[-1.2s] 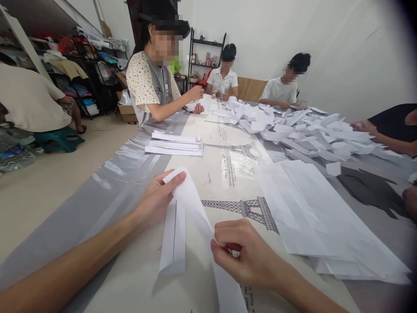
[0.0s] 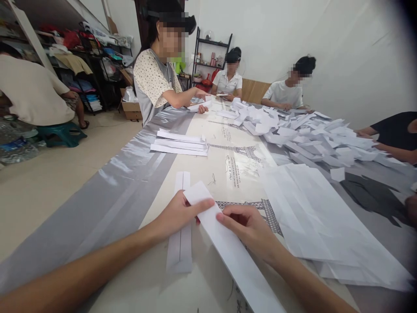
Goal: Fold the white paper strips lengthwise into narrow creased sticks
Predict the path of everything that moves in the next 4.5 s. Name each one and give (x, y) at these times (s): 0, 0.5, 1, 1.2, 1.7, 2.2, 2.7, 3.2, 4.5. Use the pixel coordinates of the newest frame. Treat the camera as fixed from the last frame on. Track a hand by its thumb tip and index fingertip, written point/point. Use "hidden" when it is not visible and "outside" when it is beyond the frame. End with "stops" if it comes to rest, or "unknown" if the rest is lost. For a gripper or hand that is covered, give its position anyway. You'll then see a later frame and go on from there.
long white paper strip: (225, 242) (223, 231) (220, 224) (220, 223) (214, 213) (216, 215) (211, 218) (211, 218) (212, 221)
left hand: (216, 200)/(210, 212) (214, 197)/(208, 211) (204, 186)/(198, 200) (197, 175)/(189, 192) (193, 172)/(182, 187) (191, 176)/(186, 184) (184, 185)/(189, 180) (202, 198)/(191, 190) (195, 199)/(196, 193)
right hand: (217, 215)/(227, 233) (219, 213)/(229, 229) (216, 224)/(218, 232) (217, 222)/(220, 230) (218, 227)/(223, 236) (218, 228)/(219, 226) (216, 228)/(209, 208) (219, 231)/(213, 228) (236, 254)/(228, 250)

